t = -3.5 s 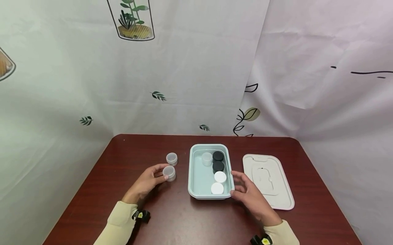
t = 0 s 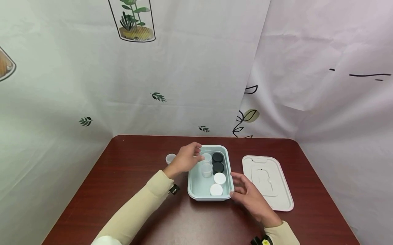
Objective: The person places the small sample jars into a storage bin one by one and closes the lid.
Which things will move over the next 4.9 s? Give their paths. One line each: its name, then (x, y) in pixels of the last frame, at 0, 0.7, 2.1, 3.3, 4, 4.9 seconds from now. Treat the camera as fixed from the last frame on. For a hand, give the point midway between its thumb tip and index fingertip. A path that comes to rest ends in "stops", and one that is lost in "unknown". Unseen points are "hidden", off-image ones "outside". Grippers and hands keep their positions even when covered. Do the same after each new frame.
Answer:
small clear plastic jar: (171, 159) (171, 159) (173, 160) (200, 169) (207, 181) (209, 182)
left hand: (200, 153) (167, 147) (169, 158) (199, 170) (205, 184) (203, 184)

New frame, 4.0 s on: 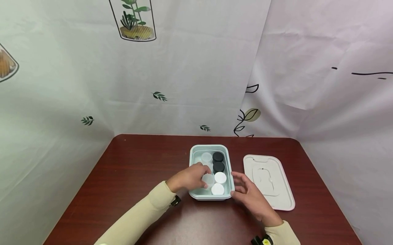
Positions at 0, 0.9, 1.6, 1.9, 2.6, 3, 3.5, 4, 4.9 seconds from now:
left hand: (205, 183) (204, 184) (212, 179) (232, 179) (253, 194) (251, 193) stops

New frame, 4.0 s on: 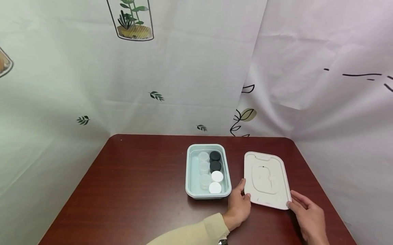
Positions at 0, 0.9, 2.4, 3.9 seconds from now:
white rectangular bin lid: (266, 179) (271, 179) (216, 144) (207, 170)
left hand: (247, 187) (245, 189) (184, 145) (186, 167)
right hand: (291, 199) (297, 180) (239, 145) (218, 174)

